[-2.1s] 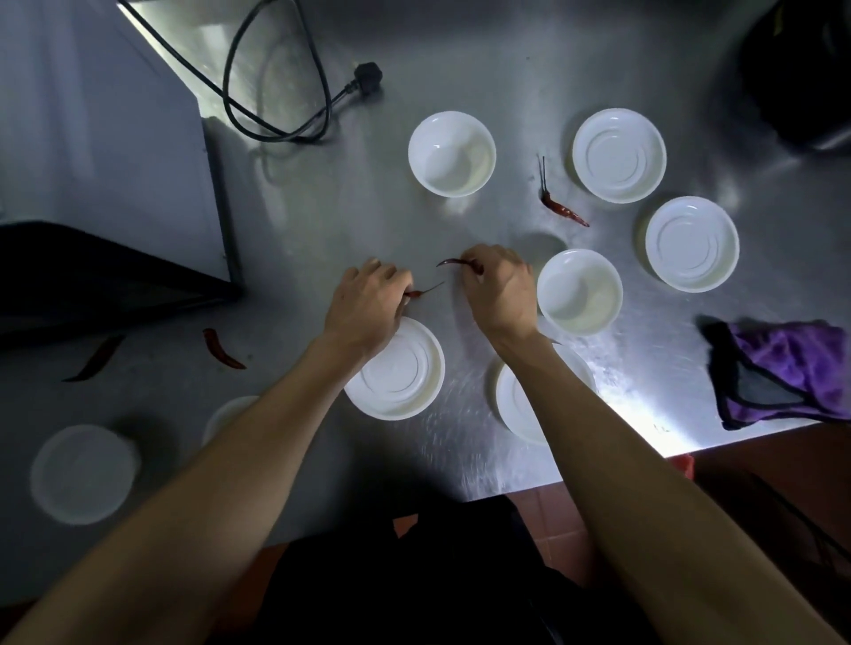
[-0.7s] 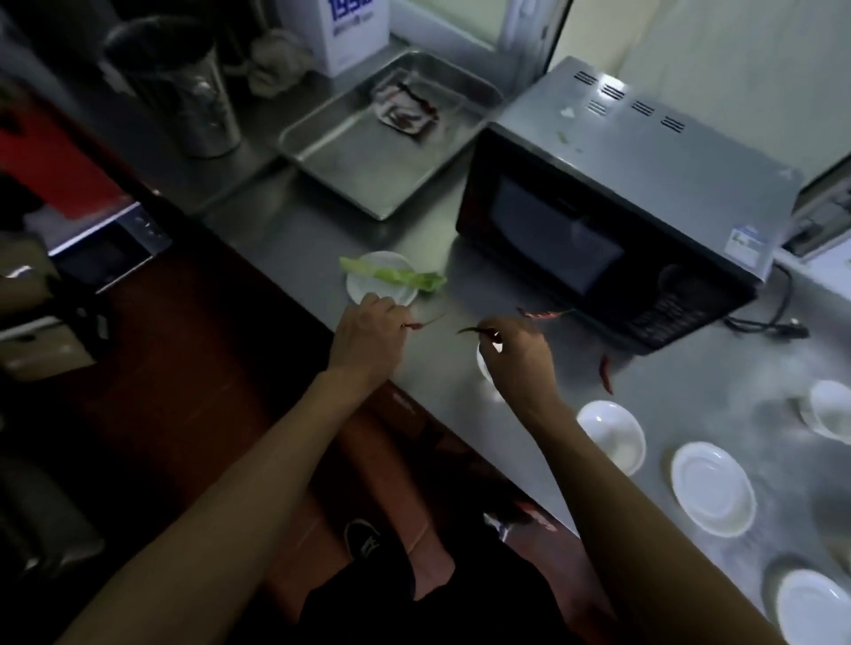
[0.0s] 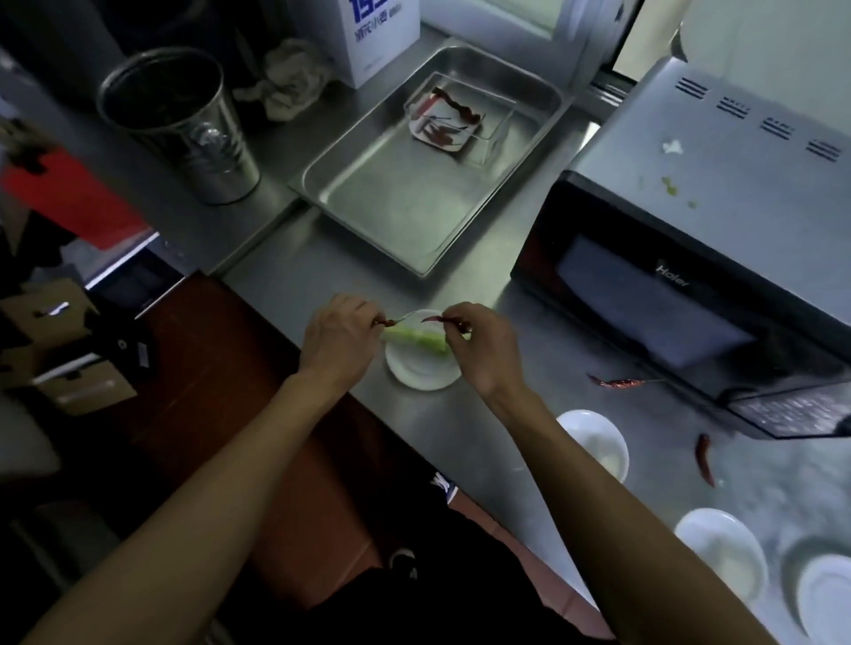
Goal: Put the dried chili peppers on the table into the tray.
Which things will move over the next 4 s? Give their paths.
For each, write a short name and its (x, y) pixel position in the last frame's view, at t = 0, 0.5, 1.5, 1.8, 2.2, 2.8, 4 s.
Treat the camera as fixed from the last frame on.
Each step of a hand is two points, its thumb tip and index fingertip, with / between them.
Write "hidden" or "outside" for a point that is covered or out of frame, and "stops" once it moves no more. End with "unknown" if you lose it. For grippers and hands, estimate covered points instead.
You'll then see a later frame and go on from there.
dried red chili pepper: (384, 322) (407, 234) (437, 90) (451, 95) (445, 103) (440, 87) hidden
dried red chili pepper: (453, 321) (468, 253) (466, 115) (470, 114) (464, 113) hidden hidden
left hand: (378, 327)/(377, 327) (396, 236)/(397, 238) (431, 87)/(435, 90) (448, 91)/(454, 94) (443, 96)/(446, 98) (432, 88)/(439, 84) (461, 308)/(478, 298)
right hand: (452, 326)/(444, 319) (461, 255)/(456, 250) (466, 116)/(464, 113) (467, 115)/(466, 111) (463, 116)/(460, 111) (457, 111)/(461, 106) (493, 365)/(510, 348)

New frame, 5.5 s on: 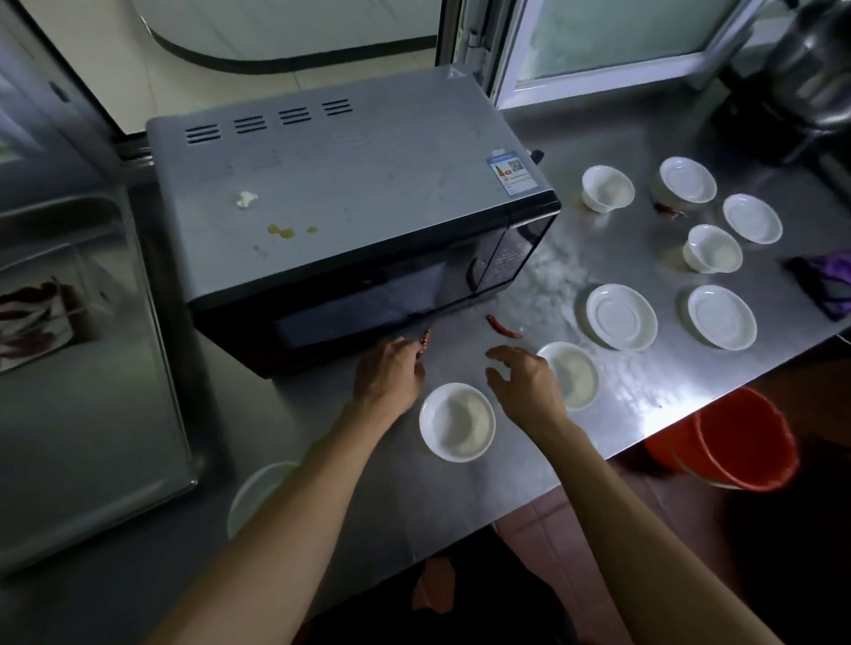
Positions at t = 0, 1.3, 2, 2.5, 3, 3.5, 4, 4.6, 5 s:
dried red chili pepper: (424, 342) (449, 347) (431, 351) (354, 410) (191, 588) (80, 610) outside outside outside
dried red chili pepper: (501, 327) (487, 327) (475, 335) (407, 373) (278, 508) (171, 522) (116, 456) (88, 362) (75, 330)
left hand: (418, 359)/(415, 360) (444, 350)/(444, 346) (430, 351)/(430, 356) (354, 426)/(355, 418) (184, 607)/(187, 617) (63, 636)/(70, 630) outside outside outside
right hand: (491, 372)/(489, 355) (502, 323)/(499, 324) (493, 333)/(486, 330) (425, 378)/(419, 382) (282, 535)/(267, 530) (166, 549)/(148, 546) (105, 470)/(95, 465) (65, 368)/(60, 363) (45, 331)/(41, 326)

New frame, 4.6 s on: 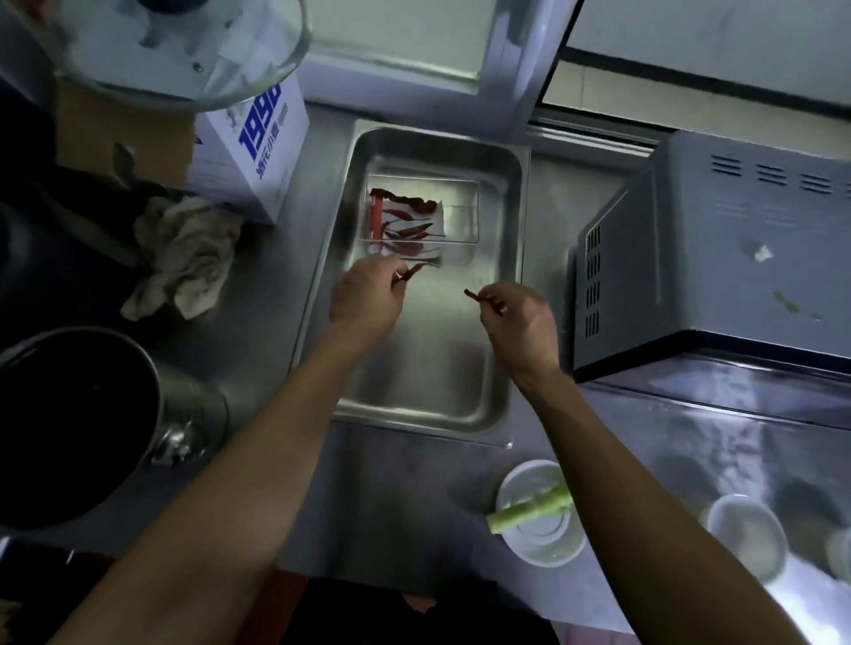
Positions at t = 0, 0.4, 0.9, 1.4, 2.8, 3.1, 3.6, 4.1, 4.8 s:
dried red chili pepper: (406, 274) (416, 218) (414, 231) hidden hidden hidden hidden hidden hidden
dried red chili pepper: (480, 298) (474, 260) (456, 229) (407, 213) hidden hidden hidden hidden hidden
left hand: (403, 280)/(405, 274) (411, 224)/(416, 208) (406, 221)/(409, 214) (380, 214)/(378, 210) (507, 418)/(514, 384) (580, 532)/(583, 492) outside outside outside
right hand: (487, 302)/(480, 294) (476, 261)/(472, 254) (458, 232)/(454, 225) (415, 219)/(409, 216) (567, 439)/(568, 421) (649, 563)/(647, 538) outside outside outside

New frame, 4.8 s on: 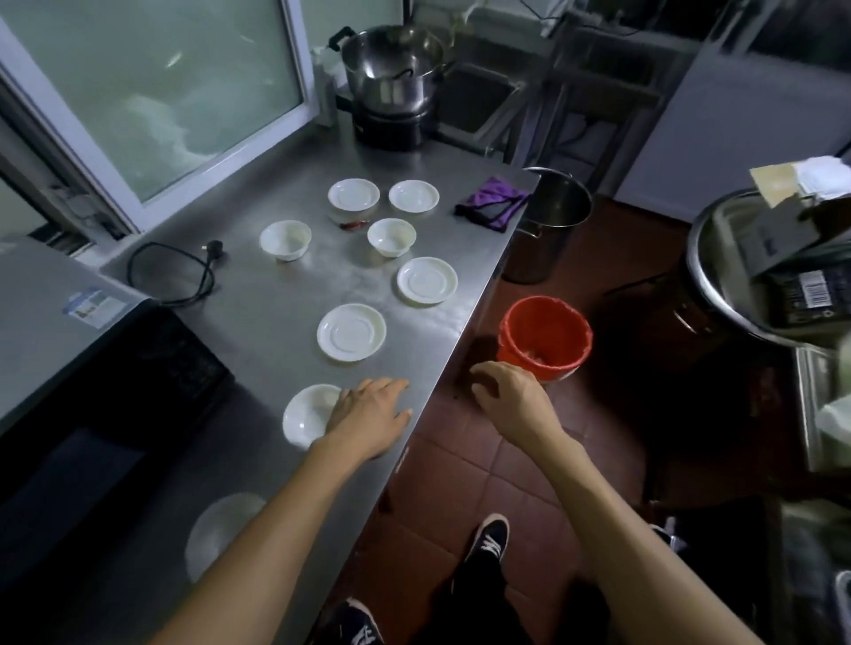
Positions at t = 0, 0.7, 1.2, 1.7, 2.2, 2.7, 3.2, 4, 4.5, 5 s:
long-stemmed dried red chili pepper: (354, 225) (354, 225) (354, 225) (354, 225) (351, 223) (343, 225) (321, 272) (284, 617) outside outside
left hand: (409, 405)/(404, 376) (445, 285)/(432, 272) (405, 253)/(393, 247) (347, 252)/(333, 250) (347, 248)/(334, 249) (345, 253)/(329, 261) (335, 305)/(313, 311) outside outside outside
right hand: (479, 388)/(473, 373) (498, 274)/(487, 262) (453, 236)/(443, 226) (385, 219)/(378, 215) (357, 216)/(352, 218) (348, 216)/(343, 223) (328, 264)/(319, 269) (299, 609)/(285, 634) outside outside

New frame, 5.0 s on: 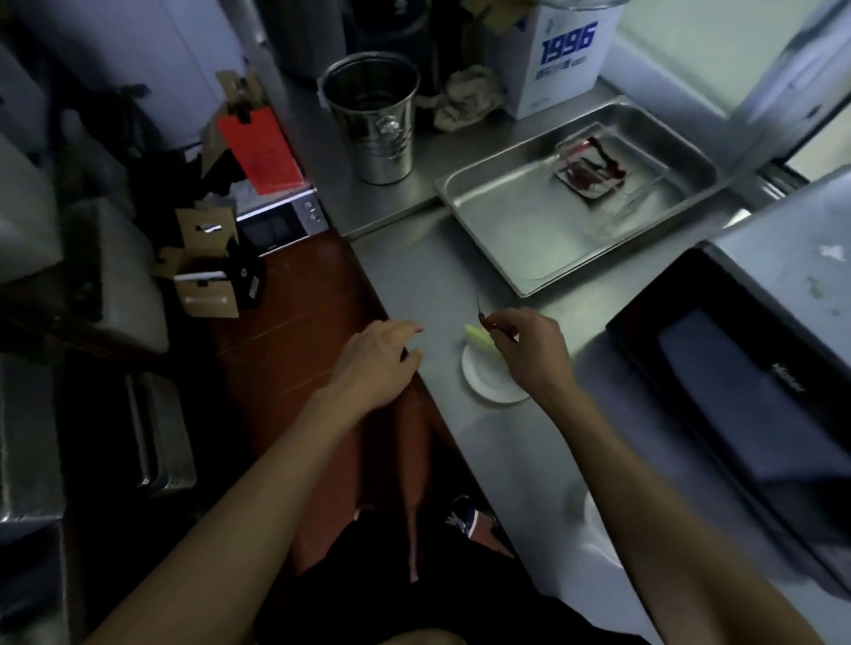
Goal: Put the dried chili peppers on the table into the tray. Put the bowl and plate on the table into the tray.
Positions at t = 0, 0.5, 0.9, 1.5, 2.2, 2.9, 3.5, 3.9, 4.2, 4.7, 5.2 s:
long-stemmed dried red chili pepper: (491, 324) (535, 258) (558, 207) (588, 162) (597, 148) (592, 129) hidden hidden hidden hidden hidden
left hand: (420, 345)/(420, 321) (481, 252)/(484, 242) (514, 202)/(521, 199) (546, 160)/(553, 155) (562, 160)/(569, 156) (573, 161)/(583, 157) (580, 182)/(596, 173) (590, 258)/(609, 246) (604, 333)/(628, 317) (692, 314)/(721, 296) (737, 227)/(758, 214)
right hand: (495, 333)/(486, 323) (537, 265)/(533, 258) (562, 217)/(560, 210) (587, 174)/(586, 168) (598, 161)/(595, 157) (619, 156)/(626, 153) (620, 190)/(630, 184) (625, 280)/(634, 273) (636, 369)/(650, 359) (724, 375)/(744, 360) (798, 273)/(821, 263)

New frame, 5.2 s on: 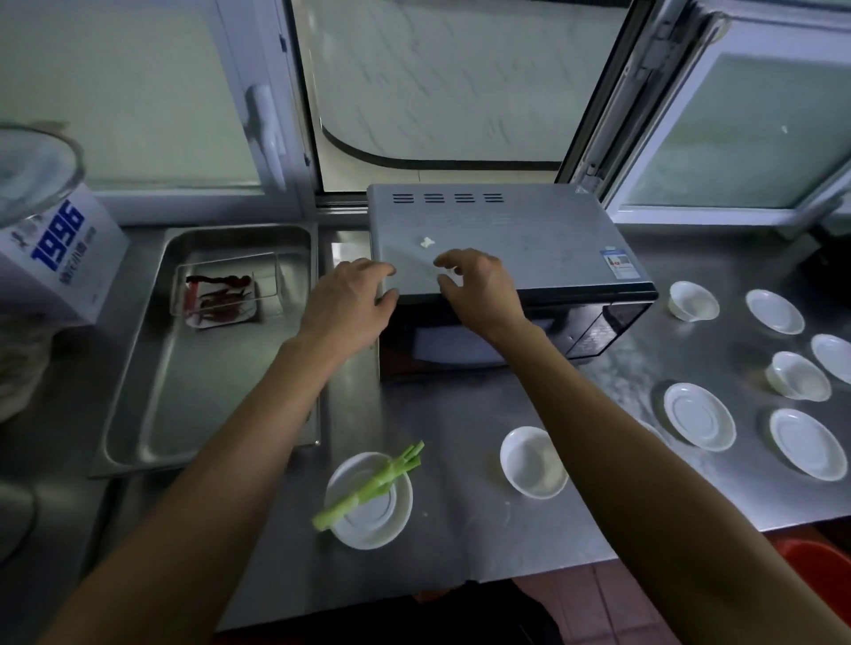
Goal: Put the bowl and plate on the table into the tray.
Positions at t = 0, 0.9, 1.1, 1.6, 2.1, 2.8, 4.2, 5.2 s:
left hand: (396, 288)/(391, 267) (387, 257)/(383, 245) (389, 260)/(385, 250) (432, 265)/(430, 248) (622, 358)/(620, 334) outside outside outside
right hand: (442, 277)/(441, 261) (429, 235)/(428, 234) (433, 234)/(432, 237) (491, 258)/(490, 261) (692, 378)/(688, 384) outside outside outside

